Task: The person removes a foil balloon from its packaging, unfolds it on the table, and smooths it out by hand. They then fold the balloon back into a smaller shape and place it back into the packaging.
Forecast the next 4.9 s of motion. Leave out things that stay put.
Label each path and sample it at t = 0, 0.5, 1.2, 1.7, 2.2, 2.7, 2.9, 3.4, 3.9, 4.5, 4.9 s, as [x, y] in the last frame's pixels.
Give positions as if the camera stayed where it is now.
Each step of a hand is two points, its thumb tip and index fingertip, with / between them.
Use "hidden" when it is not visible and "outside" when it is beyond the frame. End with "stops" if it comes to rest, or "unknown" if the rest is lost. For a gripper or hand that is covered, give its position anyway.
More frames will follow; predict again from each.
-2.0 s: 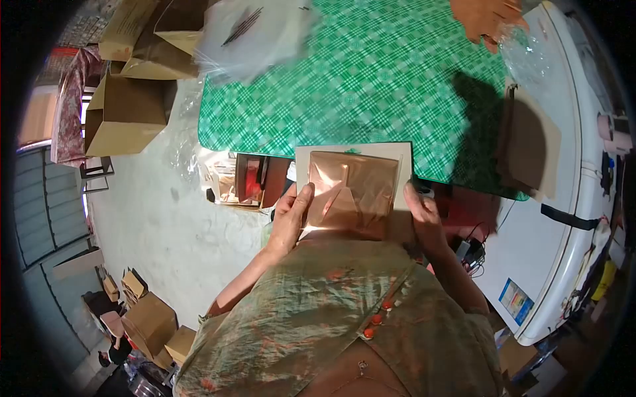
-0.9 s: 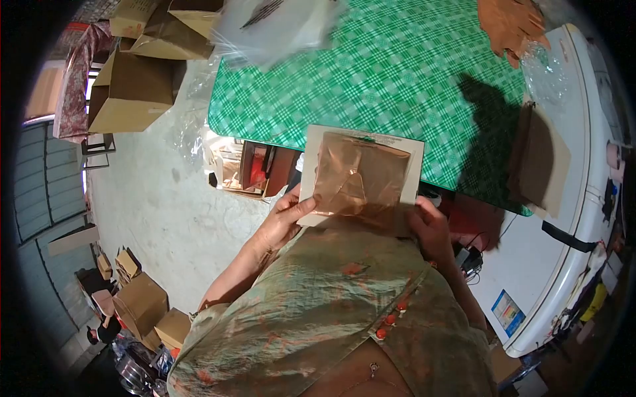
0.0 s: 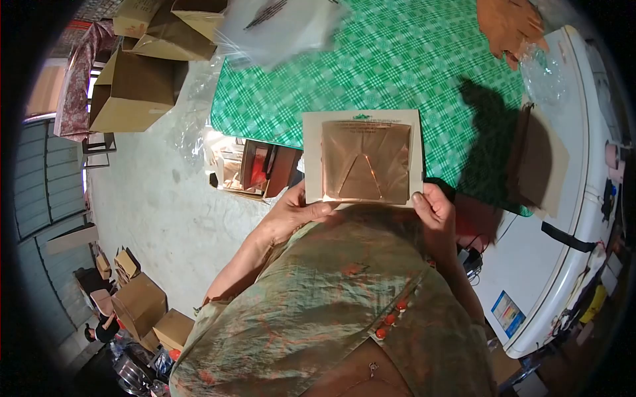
copper foil balloon in clear packaging with cardboard backing: [364, 160] [370, 144] [377, 144] [375, 149] [379, 127] [388, 111] stops
left hand: [330, 203]/[330, 182] [337, 190]/[340, 178] [342, 189]/[347, 175] [341, 197]/[346, 185] [341, 164]/[351, 176] [352, 162]/[350, 144] [386, 160]/[400, 138] [393, 155]/[414, 131] [391, 155]/[409, 134] [390, 155]/[405, 139] [390, 158]/[401, 141]
right hand: [417, 194]/[407, 187] [417, 189]/[412, 181] [415, 191]/[408, 177] [407, 200]/[403, 188] [413, 175]/[410, 174] [397, 188]/[397, 171] [386, 184]/[386, 167] [388, 182]/[384, 169] [413, 159]/[411, 141] [408, 65]/[410, 64] [397, 65]/[397, 64]

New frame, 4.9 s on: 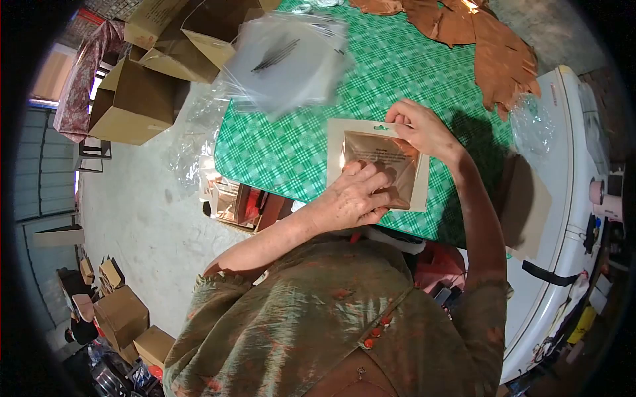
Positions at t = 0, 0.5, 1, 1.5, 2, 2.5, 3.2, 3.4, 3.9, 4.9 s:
left hand: [380, 213]/[391, 198] [380, 212]/[387, 200] [382, 211]/[389, 200] [381, 212]/[392, 200] [381, 211]/[394, 196] [384, 212]/[397, 195] [381, 212]/[398, 192] [363, 208]/[383, 185] [357, 202]/[375, 177] [359, 212]/[375, 185]
right hand: [394, 125]/[394, 123] [386, 123]/[385, 123] [375, 120]/[384, 122] [353, 122]/[355, 114] [403, 221]/[400, 213] [386, 235]/[385, 221] [383, 232]/[382, 220] [379, 236]/[377, 222] [356, 231]/[355, 210] [365, 231]/[360, 220]

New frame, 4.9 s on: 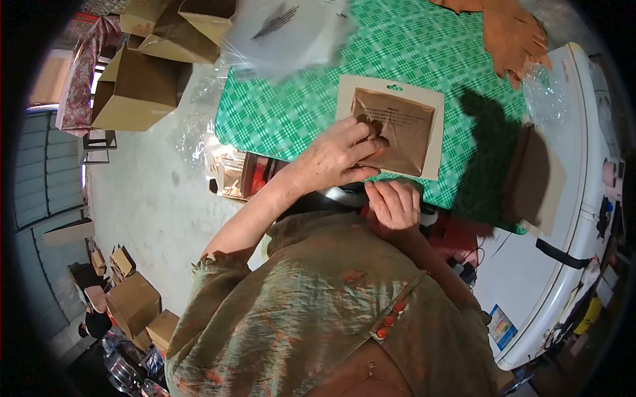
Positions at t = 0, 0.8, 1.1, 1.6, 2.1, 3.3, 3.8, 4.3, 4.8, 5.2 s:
copper foil balloon in clear packaging with cardboard backing: [390, 128] [405, 124] [405, 125] [405, 133] [406, 135] [408, 135] [410, 134] [413, 137] [418, 137] [416, 127]
left hand: [368, 176]/[384, 147] [385, 166]/[398, 142] [385, 173]/[400, 147] [392, 187]/[404, 152] unknown
right hand: [375, 198]/[370, 185] [387, 194]/[386, 178] [408, 179]/[407, 165] [415, 89]/[418, 85] [406, 83]/[414, 87] [374, 85]/[371, 78] [385, 88]/[375, 71] unknown

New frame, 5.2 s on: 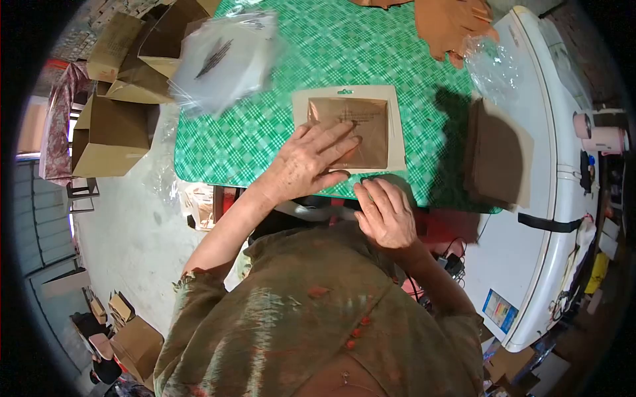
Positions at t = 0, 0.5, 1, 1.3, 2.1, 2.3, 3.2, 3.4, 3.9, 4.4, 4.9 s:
copper foil balloon in clear packaging with cardboard backing: [349, 130] [346, 126] [345, 124] [347, 128] [331, 165] [330, 170] [317, 185] [319, 182] [327, 185] [328, 185] [321, 169]
left hand: [342, 178]/[355, 139] [340, 169]/[356, 136] [340, 164]/[356, 133] [339, 171]/[354, 140] [294, 210]/[299, 202] [307, 207]/[317, 206] [288, 211]/[296, 211] [290, 211]/[299, 211] [296, 211]/[305, 211] [298, 212]/[307, 216] [283, 198]/[288, 219]
right hand: [361, 212]/[358, 188] [348, 205]/[350, 180] [353, 198]/[350, 179] [353, 203]/[349, 185] [381, 132]/[384, 122] [379, 138]/[380, 129] [365, 151]/[376, 158] [362, 148]/[371, 155] [358, 152]/[358, 144] [314, 127]/[321, 125] [371, 126]/[376, 127]

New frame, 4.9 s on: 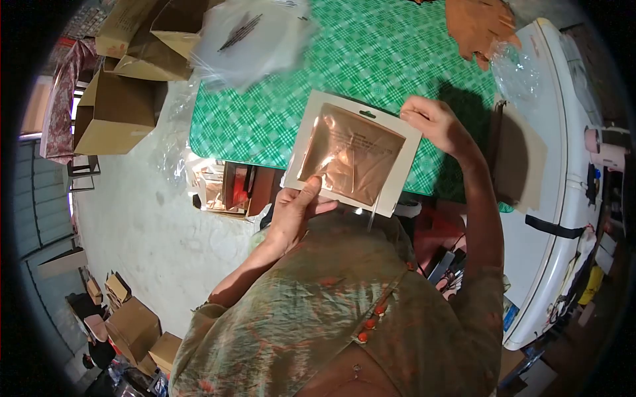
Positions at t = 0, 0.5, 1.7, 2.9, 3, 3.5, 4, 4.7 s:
copper foil balloon in clear packaging with cardboard backing: [352, 153] [364, 137] [370, 136] [378, 119] stops
left hand: [310, 180]/[313, 202] [339, 173]/[349, 169] [343, 173]/[357, 184] [370, 165]/[387, 142] [369, 165]/[387, 141] [374, 159]/[395, 131] [376, 157]/[392, 133] [387, 157]/[399, 134]
right hand: [405, 116]/[408, 116] [428, 124]/[437, 103] [410, 177]/[410, 168] [367, 184]/[366, 171] [367, 184]/[365, 172] [371, 185]/[364, 170] stops

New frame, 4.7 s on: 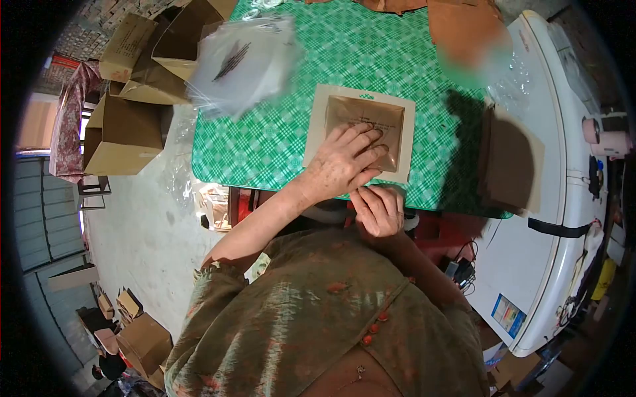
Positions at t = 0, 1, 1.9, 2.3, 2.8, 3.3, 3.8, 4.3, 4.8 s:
copper foil balloon in clear packaging with cardboard backing: [362, 133] [363, 132] [365, 118] [365, 118] [365, 118] [366, 122] [358, 128] stops
left hand: [374, 174]/[384, 151] [372, 166]/[383, 134] [380, 150]/[389, 117] [379, 150]/[387, 117] [380, 152]/[389, 117] [377, 154]/[390, 120] [311, 196]/[316, 165] [311, 201]/[313, 173] [313, 199]/[314, 170]
right hand: [363, 203]/[355, 190] [366, 208]/[364, 196] [413, 195]/[409, 187] [411, 186]/[411, 179] [374, 230]/[377, 228] [404, 232]/[412, 208] [401, 218]/[405, 196] [380, 205]/[384, 205] [344, 196]/[329, 171]

